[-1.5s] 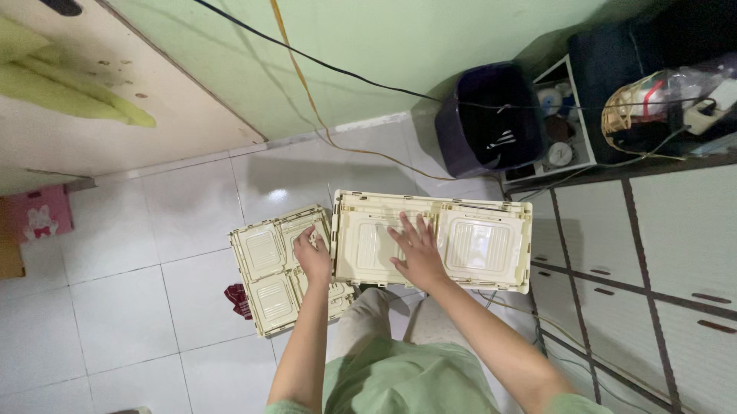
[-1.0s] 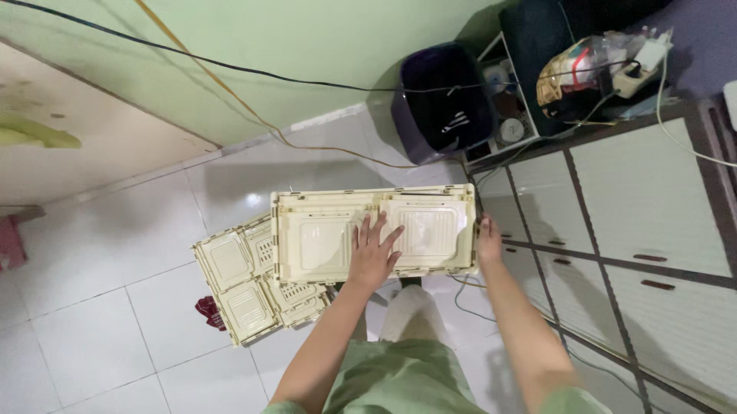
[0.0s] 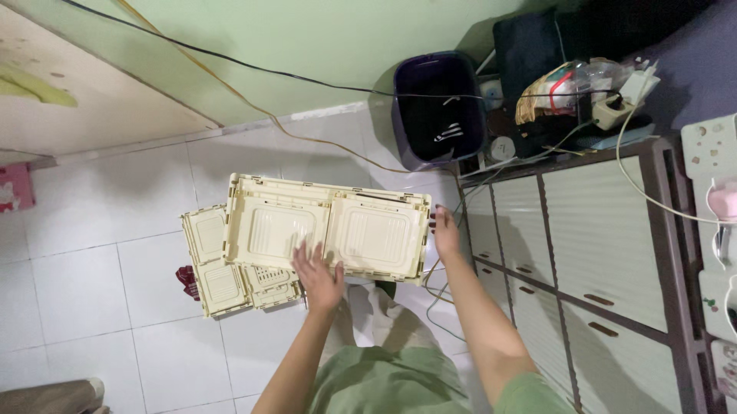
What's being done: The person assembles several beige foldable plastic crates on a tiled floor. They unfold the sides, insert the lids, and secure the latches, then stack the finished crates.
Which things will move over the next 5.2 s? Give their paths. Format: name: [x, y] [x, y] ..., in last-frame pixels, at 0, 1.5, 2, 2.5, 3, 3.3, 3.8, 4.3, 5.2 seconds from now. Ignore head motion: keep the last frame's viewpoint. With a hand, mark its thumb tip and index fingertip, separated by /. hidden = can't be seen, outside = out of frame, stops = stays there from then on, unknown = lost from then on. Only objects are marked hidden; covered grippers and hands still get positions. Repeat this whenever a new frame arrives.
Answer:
folded beige plastic crate: [327, 228] [320, 222] [323, 222] [319, 229] [323, 230] [321, 233] [320, 240] [295, 258] [206, 321]
left hand: [339, 263]/[317, 243] [355, 254]/[358, 255] [351, 254]/[362, 263] [333, 268]/[334, 264] [262, 249]/[271, 249] [259, 251]/[277, 246] [263, 254]/[271, 251] [243, 277]/[246, 268] [154, 357]/[164, 346]
right hand: [435, 208]/[434, 205] [417, 198]/[414, 191] [404, 212]/[418, 204] [389, 231]/[418, 214] [389, 233]/[420, 213] [385, 234]/[418, 212] [393, 236]/[406, 224] [378, 266]/[394, 248] [278, 322]/[295, 299]

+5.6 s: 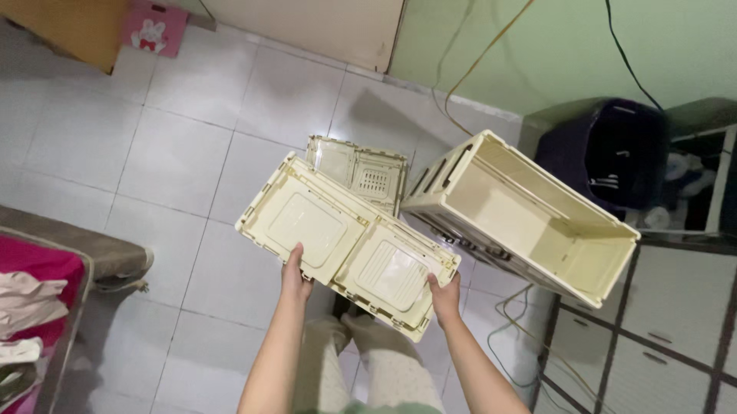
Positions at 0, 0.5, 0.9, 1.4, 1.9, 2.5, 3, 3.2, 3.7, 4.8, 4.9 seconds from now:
folded beige plastic crate: [348, 244] [342, 226] [343, 215] [342, 216] [353, 206] stops
beige foldable crate with brown handles: [536, 221] [536, 221] [536, 221] [536, 221] [536, 221] [582, 237] [592, 229] [598, 232] [603, 233] [644, 239] [644, 239]
crate door panel with tinted windows: [501, 255] [501, 255] [501, 255] [501, 255] [501, 255] [550, 270] [560, 261] [565, 262] [590, 264] [582, 262] [583, 263]
left hand: [299, 245]/[306, 242] [302, 223]/[311, 222] [286, 218]/[301, 204] [310, 211]/[319, 218] [410, 204]/[404, 186] [497, 207]/[496, 201] [510, 180]/[517, 160] [515, 170]/[521, 150] [503, 182]/[513, 160] [626, 285]/[644, 270] [632, 284]/[643, 272]
right hand: [428, 271]/[447, 265] [399, 239]/[421, 230] [387, 230]/[410, 224] [382, 235]/[410, 231] [410, 230]/[415, 223] [500, 214]/[502, 209] [515, 197]/[515, 188] [514, 194]/[509, 189] [531, 180]/[521, 180] [676, 292]/[682, 284] [712, 308]/[721, 302]

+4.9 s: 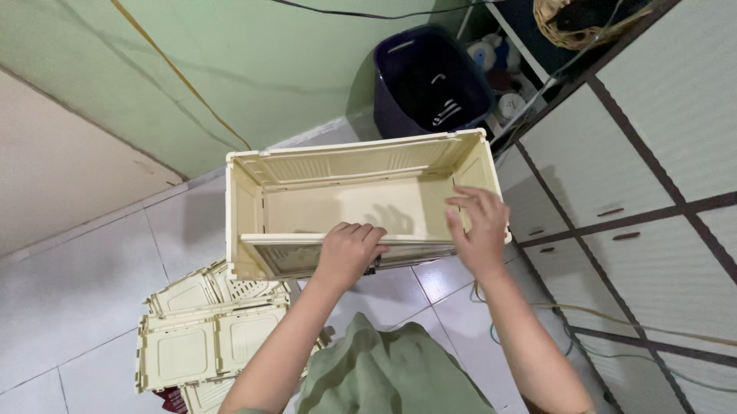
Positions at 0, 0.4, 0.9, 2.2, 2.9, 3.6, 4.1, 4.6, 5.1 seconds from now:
beige foldable crate with brown handles: [363, 205] [366, 197] [372, 192] [363, 200] stops
crate door panel with tinted windows: [366, 252] [372, 245] [374, 240] [364, 214] [361, 214] [362, 219] [361, 222] [363, 226] [368, 214]
left hand: [386, 250]/[380, 234] [414, 238]/[411, 227] [504, 226]/[494, 230] [368, 224]/[358, 214] [363, 220]/[353, 210] [356, 223]/[348, 213] [317, 272]/[320, 263] [324, 263]/[317, 258] [311, 238]/[321, 250]
right hand: [449, 214]/[451, 203] [502, 189]/[500, 180] [508, 185]/[506, 174] [407, 240]/[410, 224] [384, 260]/[380, 237] [341, 266]/[337, 247] [327, 257]/[329, 256] [327, 257]/[335, 261] [390, 260]/[387, 243]

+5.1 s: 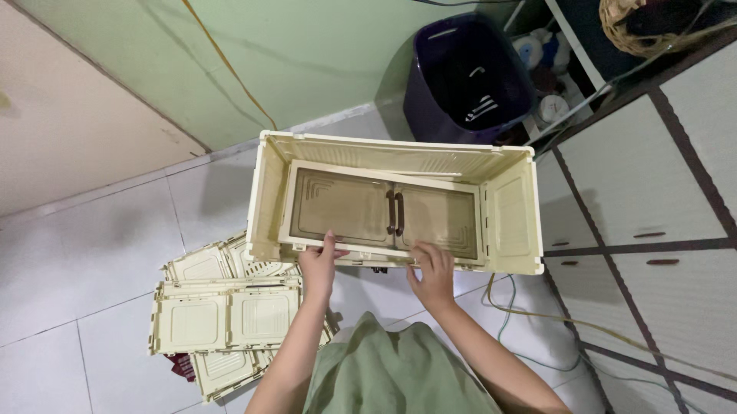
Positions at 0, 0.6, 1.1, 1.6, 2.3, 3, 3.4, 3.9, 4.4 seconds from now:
beige foldable crate with brown handles: [391, 205] [391, 205] [391, 205] [391, 205] [391, 214] [391, 242] [398, 242] [387, 243] [392, 244]
crate door panel with tinted windows: [391, 214] [388, 211] [388, 227] [388, 215] [383, 249] stops
long ribbed beige crate panel: [391, 158] [391, 158] [391, 158] [391, 158] [391, 158] [391, 158] [398, 190] [379, 187] [385, 189]
beige side panel with brown handle: [512, 215] [512, 215] [512, 215] [512, 215] [510, 220] [513, 254] [526, 254] [533, 253] [533, 253]
left hand: [331, 233]/[340, 246] [370, 229]/[363, 220] [384, 259]/[383, 241] [381, 247]/[377, 220] [256, 236]/[239, 201] [278, 246]/[253, 219] [424, 212]/[424, 192] [522, 184]/[521, 178] [532, 184]/[525, 185]
right hand: [411, 266]/[411, 249] [447, 205]/[459, 199] [421, 194]/[437, 187] [421, 189]/[430, 174] [525, 247]/[531, 205] [525, 264]/[540, 231] [531, 208]/[549, 181] [542, 187]/[544, 181] [547, 185]/[542, 182]

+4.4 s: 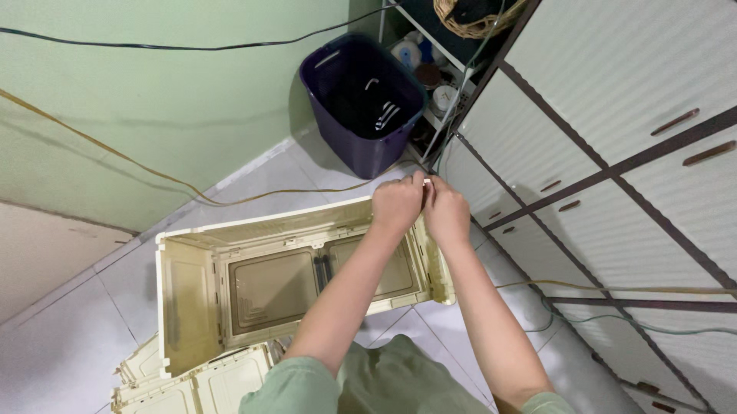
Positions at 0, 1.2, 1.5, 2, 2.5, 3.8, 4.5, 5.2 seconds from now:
beige foldable crate with brown handles: [304, 273] [290, 276] [283, 276] [286, 282] [292, 290] [276, 292] stops
long ribbed beige crate panel: [297, 222] [292, 229] [309, 229] [312, 240] [314, 259] [315, 277] stops
beige side panel with brown handle: [435, 247] [375, 269] stops
left hand: [421, 185]/[415, 186] [248, 235]/[248, 230] [165, 244]/[156, 222] [145, 229]/[157, 230] [182, 242]/[180, 212] [208, 285]/[192, 278] [193, 277]/[197, 292] [187, 274]/[196, 285]
right hand: [428, 182]/[427, 180] [292, 245]/[287, 219] [254, 242]/[247, 222] [247, 241]/[237, 235] [258, 291]/[243, 282] [279, 333]/[251, 313] [364, 241]/[368, 221] [370, 218]/[379, 223]

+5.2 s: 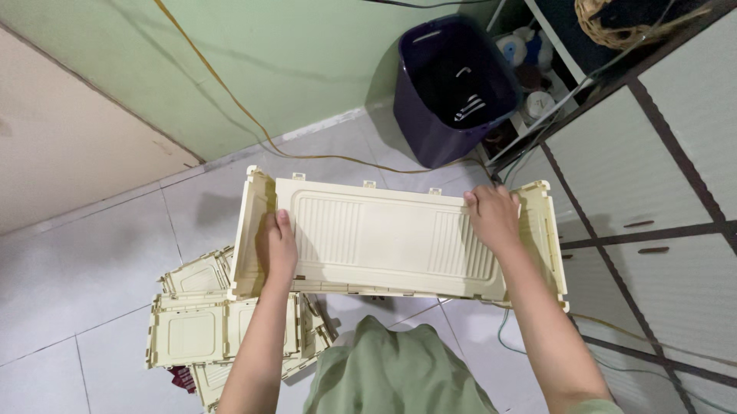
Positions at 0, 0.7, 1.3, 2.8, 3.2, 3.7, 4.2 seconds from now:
beige foldable crate with brown handles: [394, 245] [394, 245] [394, 245] [389, 226] [391, 225] [384, 233] [398, 226]
long ribbed beige crate panel: [391, 238] [384, 244] [379, 238] [366, 228] stops
beige side panel with brown handle: [539, 245] [539, 245] [539, 245] [469, 217] [479, 214] [474, 219] [492, 209]
left hand: [282, 211]/[283, 223] [268, 240]/[258, 216] [296, 251]/[295, 229] [447, 225]/[419, 193] [449, 187]/[428, 164] [466, 190]/[455, 177] [466, 178]/[460, 163]
right hand: [466, 192]/[472, 199] [475, 262]/[484, 258] [454, 281]/[450, 278] [484, 211]/[491, 192] [490, 206]/[490, 195] [488, 209]/[485, 199] [496, 222]/[491, 226]

